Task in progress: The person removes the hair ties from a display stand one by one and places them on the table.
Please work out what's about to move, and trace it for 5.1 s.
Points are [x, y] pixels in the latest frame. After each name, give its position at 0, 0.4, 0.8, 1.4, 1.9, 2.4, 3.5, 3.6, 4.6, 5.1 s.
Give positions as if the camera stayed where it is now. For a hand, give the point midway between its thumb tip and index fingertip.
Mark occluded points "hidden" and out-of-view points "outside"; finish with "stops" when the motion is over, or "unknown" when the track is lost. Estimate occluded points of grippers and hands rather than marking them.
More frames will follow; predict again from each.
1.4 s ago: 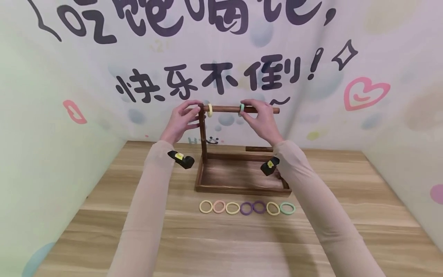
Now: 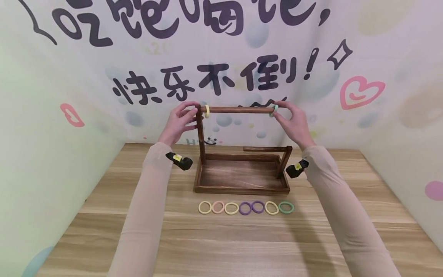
mint green hair tie: [274, 111] [282, 113] [293, 117] [303, 129] [299, 147] [297, 168] [300, 196] [300, 197] [300, 205] [300, 205]
right hand: [273, 108] [281, 111] [292, 113] [302, 127] [299, 146] [298, 165] [301, 192] [301, 193] [302, 192] [296, 168]

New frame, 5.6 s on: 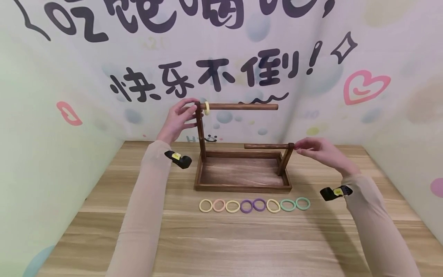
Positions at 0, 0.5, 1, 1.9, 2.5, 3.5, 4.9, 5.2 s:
right hand: [295, 149] [287, 136] [275, 125] [252, 109] [237, 105] [210, 103] stops

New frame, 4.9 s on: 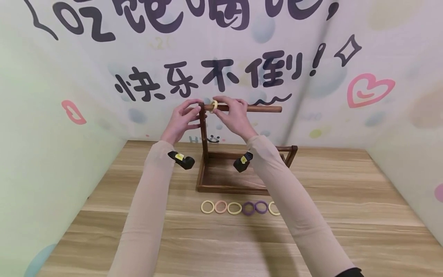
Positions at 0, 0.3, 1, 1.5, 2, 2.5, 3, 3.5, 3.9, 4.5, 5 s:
pale yellow hair tie: [215, 106] [217, 105] [227, 106] [234, 106] [244, 105] [254, 106] [266, 108] [280, 109] [290, 114] [307, 130] [313, 143]
right hand: [212, 104] [215, 103] [225, 103] [232, 104] [242, 103] [253, 104] [265, 106] [279, 107] [290, 112] [307, 129] [313, 142]

